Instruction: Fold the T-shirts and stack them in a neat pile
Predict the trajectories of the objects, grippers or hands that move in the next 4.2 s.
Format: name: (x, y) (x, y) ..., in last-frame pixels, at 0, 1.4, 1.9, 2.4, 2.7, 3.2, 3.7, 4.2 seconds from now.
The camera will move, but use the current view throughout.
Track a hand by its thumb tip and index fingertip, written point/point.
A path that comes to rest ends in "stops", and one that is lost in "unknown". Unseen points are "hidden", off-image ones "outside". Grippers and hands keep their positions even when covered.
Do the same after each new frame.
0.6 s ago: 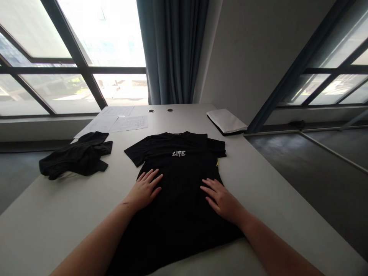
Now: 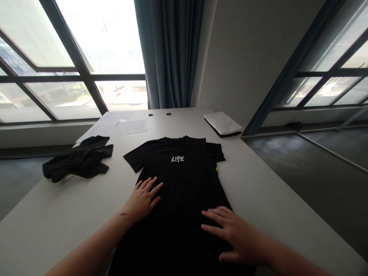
black T-shirt with LIFE print: (178, 192) (179, 191) (177, 191) (179, 192) (179, 191) (177, 191) (168, 193) (168, 194)
left hand: (160, 195)/(163, 183) (170, 142)/(164, 137) (152, 145)/(150, 140) (126, 159)/(122, 157) (137, 161)/(131, 154) (136, 155)/(132, 147) (142, 161)/(139, 145) (149, 160)/(143, 156)
right hand: (219, 256)/(202, 226) (185, 143)/(189, 138) (186, 143)/(190, 138) (186, 143)/(190, 138) (189, 143)/(190, 140) (186, 144)/(184, 144) (150, 142)/(149, 142) (154, 139)/(154, 139)

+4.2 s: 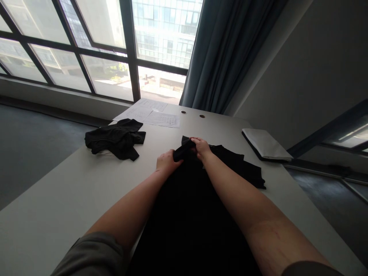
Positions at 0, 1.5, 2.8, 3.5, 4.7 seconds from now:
black T-shirt with LIFE print: (193, 203) (192, 202) (193, 200) (192, 200) (205, 206)
left hand: (181, 160)/(175, 154) (180, 167)/(181, 166) (187, 172)/(185, 160) (176, 173)/(172, 161) (166, 205)/(170, 189)
right hand: (191, 140)/(190, 139) (180, 147)/(181, 140) (181, 145)/(180, 140) (184, 147)/(182, 145) (253, 182)/(250, 178)

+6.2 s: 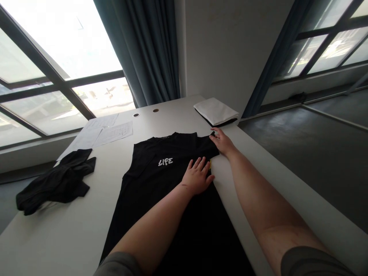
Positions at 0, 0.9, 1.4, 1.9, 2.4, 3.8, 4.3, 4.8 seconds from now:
left hand: (214, 176)/(210, 163) (215, 177)/(213, 164) (223, 186)/(218, 168) (210, 177)/(207, 166) (215, 171)/(213, 162) (159, 182)/(156, 173) (197, 166)/(198, 164) (190, 161)/(187, 153)
right hand: (210, 137)/(210, 130) (211, 145)/(206, 139) (198, 141)/(191, 135) (197, 141)/(191, 134) (199, 138)/(193, 131) (205, 167)/(199, 159) (209, 160)/(204, 159) (210, 159)/(206, 160)

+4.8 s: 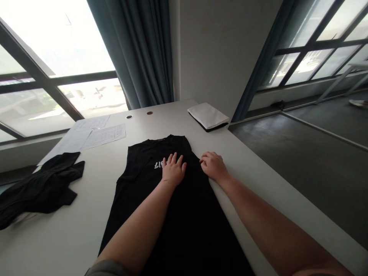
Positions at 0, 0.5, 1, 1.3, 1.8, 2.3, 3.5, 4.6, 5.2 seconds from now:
black T-shirt with LIFE print: (166, 199) (167, 199) (168, 197) (168, 197) (165, 199) (163, 215) (162, 230) (161, 231) (156, 213)
left hand: (185, 163)/(182, 156) (172, 163)/(165, 155) (137, 153)/(131, 148) (137, 153)/(131, 148) (133, 193)/(133, 180) (114, 245)/(116, 222) outside outside outside/(99, 264)
right hand: (204, 162)/(200, 163) (177, 149)/(181, 141) (176, 145)/(179, 139) (176, 143)/(180, 137) (196, 189)/(189, 177) (211, 213)/(202, 196) outside/(216, 251) (189, 157)/(189, 161) (122, 163)/(125, 155)

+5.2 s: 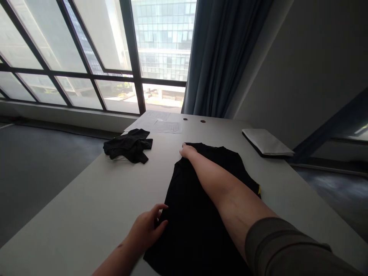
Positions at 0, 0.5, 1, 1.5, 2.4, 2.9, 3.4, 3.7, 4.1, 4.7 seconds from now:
black T-shirt with LIFE print: (206, 201) (200, 196) (214, 201) (220, 201) (217, 199) (215, 196) (213, 195) (206, 195) (205, 193) (207, 190)
left hand: (162, 223)/(166, 210) (157, 224)/(157, 207) (175, 243)/(184, 227) (207, 242)/(212, 222) (254, 260)/(261, 256) outside/(270, 275) (245, 266)/(247, 269) (202, 258)/(211, 267) (213, 269)/(218, 255) (205, 253)/(209, 250)
right hand: (181, 151)/(183, 146) (182, 148)/(180, 146) (196, 141)/(197, 146) (205, 154)/(206, 150) (239, 157)/(233, 154) (236, 156)/(231, 153) (233, 145)/(226, 146) (212, 147)/(211, 146) (209, 152)/(209, 148) (227, 167)/(221, 164)

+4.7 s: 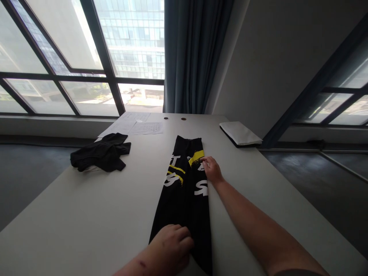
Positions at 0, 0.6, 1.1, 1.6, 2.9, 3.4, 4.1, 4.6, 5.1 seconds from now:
black T-shirt with LIFE print: (186, 189) (187, 185) (192, 190) (195, 195) (191, 182) (193, 188) (195, 206) stops
left hand: (185, 254)/(189, 250) (181, 247)/(190, 236) (157, 250)/(170, 249) (168, 247)/(177, 244) (167, 216)/(162, 222) (169, 230)/(165, 236) (175, 208)/(168, 209) (179, 158)/(176, 153) (173, 153)/(174, 150)
right hand: (205, 162)/(199, 160) (201, 247)/(193, 241) (222, 255)/(212, 252) (232, 254)/(224, 251) (219, 219)/(221, 220) (224, 235)/(220, 235) (217, 215)/(225, 221) (200, 163)/(198, 157) (203, 157)/(201, 153)

